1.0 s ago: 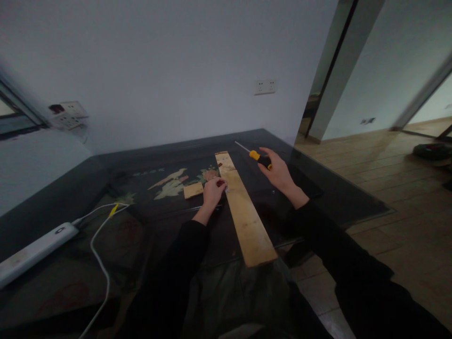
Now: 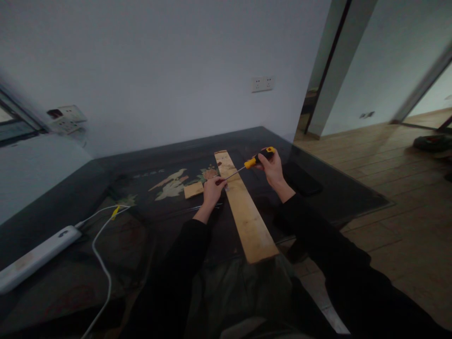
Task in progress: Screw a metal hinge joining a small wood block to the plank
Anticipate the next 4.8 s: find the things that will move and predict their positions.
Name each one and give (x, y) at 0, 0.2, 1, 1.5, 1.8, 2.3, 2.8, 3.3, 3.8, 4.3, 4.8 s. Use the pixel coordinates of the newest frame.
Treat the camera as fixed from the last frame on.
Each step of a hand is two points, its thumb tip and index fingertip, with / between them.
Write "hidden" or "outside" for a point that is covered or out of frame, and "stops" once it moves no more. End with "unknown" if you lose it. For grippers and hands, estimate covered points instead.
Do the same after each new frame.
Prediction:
yellow and black screwdriver: (251, 163) (251, 163) (221, 155) (220, 157) (222, 156) (219, 157) stops
right hand: (258, 154)/(263, 151) (258, 154)/(264, 151) (215, 148)/(215, 137) (211, 149)/(213, 145) (211, 148)/(216, 139) (204, 139)/(215, 131) (205, 141)/(213, 133) (210, 143)/(211, 137) (213, 146)/(212, 141) (207, 147)/(210, 138) (204, 144)/(210, 134)

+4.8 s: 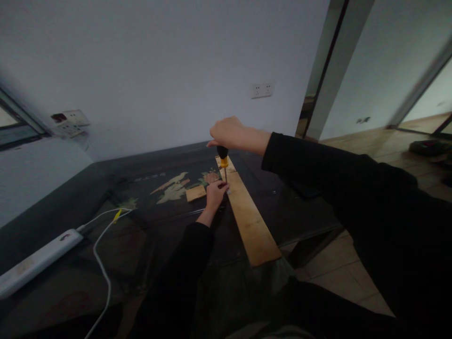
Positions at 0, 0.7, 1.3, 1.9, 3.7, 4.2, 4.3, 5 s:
right hand: (210, 147)/(215, 138) (208, 146)/(214, 139) (210, 147)/(217, 140) (211, 148)/(218, 140) (215, 147)/(220, 142) (219, 144)/(224, 137) stops

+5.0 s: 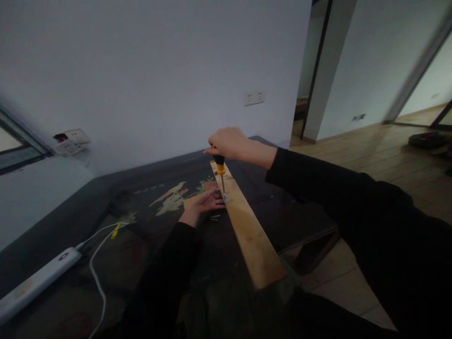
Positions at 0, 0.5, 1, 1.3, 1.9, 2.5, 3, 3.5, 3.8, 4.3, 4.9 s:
left hand: (221, 191)/(223, 190) (227, 200)/(226, 192) stops
right hand: (206, 152)/(213, 145) (209, 153)/(218, 148) (225, 163)/(217, 159) (214, 156)/(220, 153) (215, 157)/(220, 155) (224, 158)/(220, 158) (206, 154)/(215, 148) (215, 155)/(218, 151) (206, 155)/(216, 150) (218, 155)/(216, 153) (219, 158)/(216, 155)

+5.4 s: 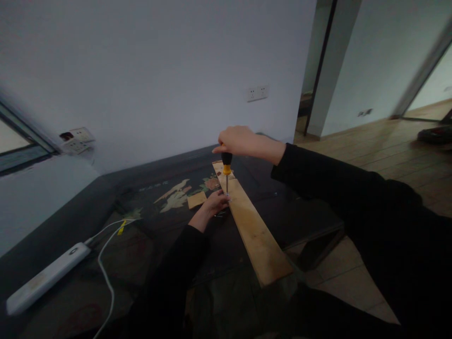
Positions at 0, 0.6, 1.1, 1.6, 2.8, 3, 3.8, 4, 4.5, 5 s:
right hand: (215, 152)/(223, 147) (217, 150)/(221, 148) (224, 154)/(220, 150) (221, 159)/(219, 150) (217, 151)/(226, 146) (219, 155)/(224, 149) (225, 157)/(224, 155) (222, 153)/(224, 152) (227, 155)/(224, 149) (215, 150)/(225, 147)

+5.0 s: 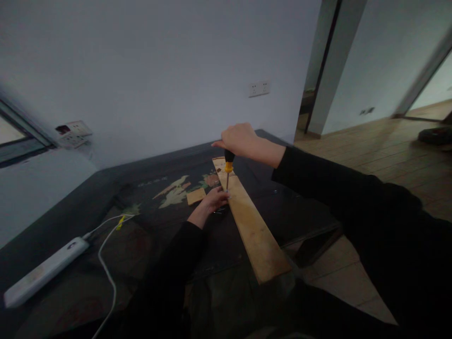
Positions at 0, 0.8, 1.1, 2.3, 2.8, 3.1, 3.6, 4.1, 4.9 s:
right hand: (214, 146)/(225, 143) (214, 146)/(227, 144) (228, 150)/(225, 147) (216, 150)/(224, 144) (217, 146)/(225, 142) (226, 154)/(224, 149) (216, 148)/(222, 145) (225, 153)/(222, 152) (228, 151)/(223, 148)

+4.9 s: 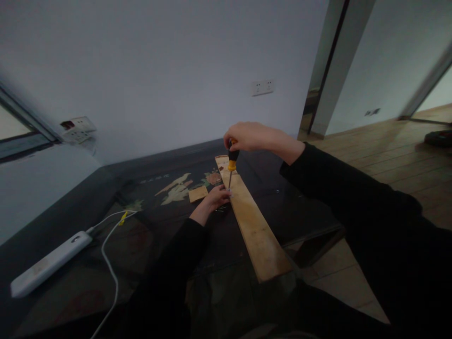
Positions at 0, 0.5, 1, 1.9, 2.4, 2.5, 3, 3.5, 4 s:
right hand: (231, 150)/(227, 147) (219, 145)/(228, 142) (227, 152)/(226, 150) (228, 156)/(227, 149) (216, 148)/(227, 142) (216, 147)/(227, 143) (224, 148)/(229, 147) (228, 157)/(224, 154) (224, 149)/(230, 145)

